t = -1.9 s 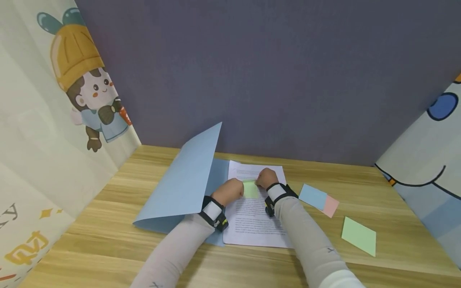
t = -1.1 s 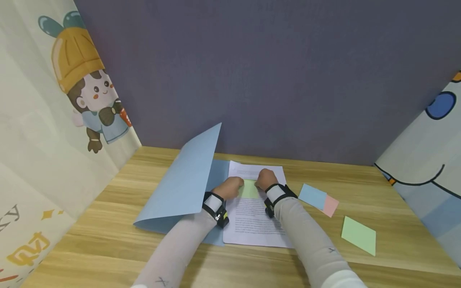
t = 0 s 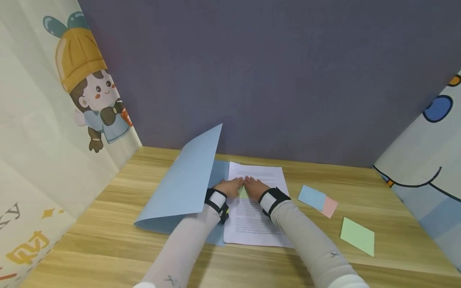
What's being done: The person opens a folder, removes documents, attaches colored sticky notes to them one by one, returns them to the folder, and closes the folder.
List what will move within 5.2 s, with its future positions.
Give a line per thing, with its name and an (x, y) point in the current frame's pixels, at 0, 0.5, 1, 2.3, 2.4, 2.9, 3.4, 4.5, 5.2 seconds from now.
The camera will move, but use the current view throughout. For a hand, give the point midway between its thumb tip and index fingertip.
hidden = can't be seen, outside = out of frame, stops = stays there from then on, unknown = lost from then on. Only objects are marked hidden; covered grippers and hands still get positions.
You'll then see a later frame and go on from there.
green sticky note: (243, 192) (244, 190) (248, 187) (255, 189) stops
left hand: (243, 189) (242, 188) (242, 189) (244, 189) (245, 189) (249, 188) (248, 190) (252, 190) unknown
right hand: (247, 184) (250, 185) (261, 186) (267, 185) (271, 185) (299, 193) (313, 199) (316, 205) (322, 206)

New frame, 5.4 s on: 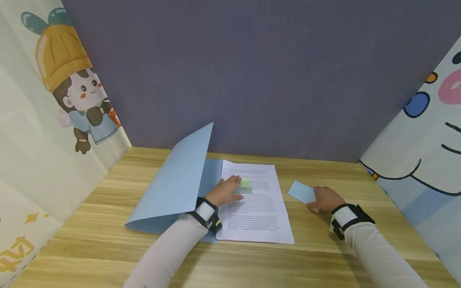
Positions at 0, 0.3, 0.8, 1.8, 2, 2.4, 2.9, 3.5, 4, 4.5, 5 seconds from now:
pink sticky note pad: hidden hidden (313, 204) (331, 199) (328, 201) (313, 200) (294, 204) (282, 203) (278, 200) (278, 204) (283, 207)
right hand: (314, 201) (318, 204) (319, 194) (338, 196) (336, 196) (321, 194) (301, 197) (286, 199) (286, 190) (293, 200) (297, 207)

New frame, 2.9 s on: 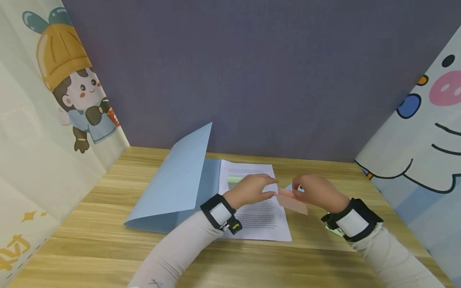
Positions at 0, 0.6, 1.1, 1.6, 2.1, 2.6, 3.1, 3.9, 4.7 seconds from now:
pink sticky note pad: (292, 202) (280, 200) (276, 198) (276, 202) (280, 205) (284, 204) (300, 204) hidden (330, 214)
pink sticky note: hidden hidden hidden (276, 191) (274, 187) (269, 182) (266, 176) (261, 177) (265, 195)
left hand: (279, 189) (282, 195) (275, 193) (273, 187) (268, 184) (260, 182) (258, 177) (255, 179) (259, 195)
right hand: (299, 195) (284, 197) (284, 189) (291, 198) (295, 205) (300, 207) (318, 208) unknown

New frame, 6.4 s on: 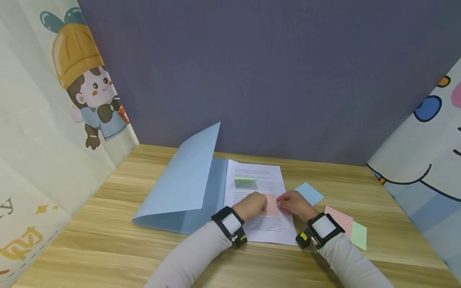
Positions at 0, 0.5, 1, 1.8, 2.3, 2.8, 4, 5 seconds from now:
pink sticky note: (272, 205) (267, 205) (262, 206) (265, 204) (265, 204) (268, 199) (268, 199) hidden
printed white sheet: (257, 202) (257, 202) (257, 202) (257, 202) (257, 202) (257, 202) (261, 186) (247, 177)
stack of printed white pages: hidden hidden hidden hidden hidden hidden (274, 223) (263, 204)
left hand: (266, 212) (262, 211) (263, 206) (261, 205) (259, 204) (269, 226) (268, 210) (234, 185)
right hand: (280, 205) (275, 205) (263, 204) (280, 203) (281, 203) (282, 201) (297, 199) (288, 212)

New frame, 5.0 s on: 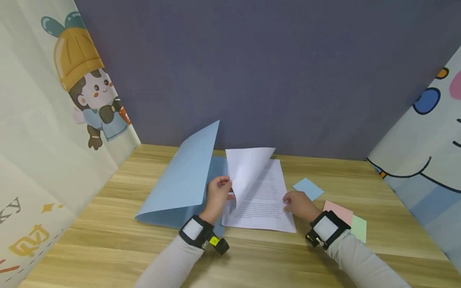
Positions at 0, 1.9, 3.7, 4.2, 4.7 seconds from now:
printed white sheet: (245, 173) hidden hidden (224, 164) (224, 164)
stack of printed white pages: (262, 200) (267, 191) (274, 200) stops
right hand: (288, 207) (299, 203) (316, 210) (320, 198) (320, 198)

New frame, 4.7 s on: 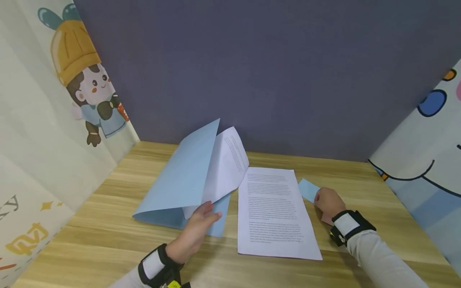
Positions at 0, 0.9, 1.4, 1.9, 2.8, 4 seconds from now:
blue sticky note pad: (308, 190) (317, 195) (324, 192) (306, 197) (287, 209) (279, 210)
left hand: (217, 209) (227, 207) (247, 207) (270, 205) (287, 204) (281, 200)
right hand: (321, 206) (336, 194) (340, 187) (322, 192) (297, 204) (291, 199)

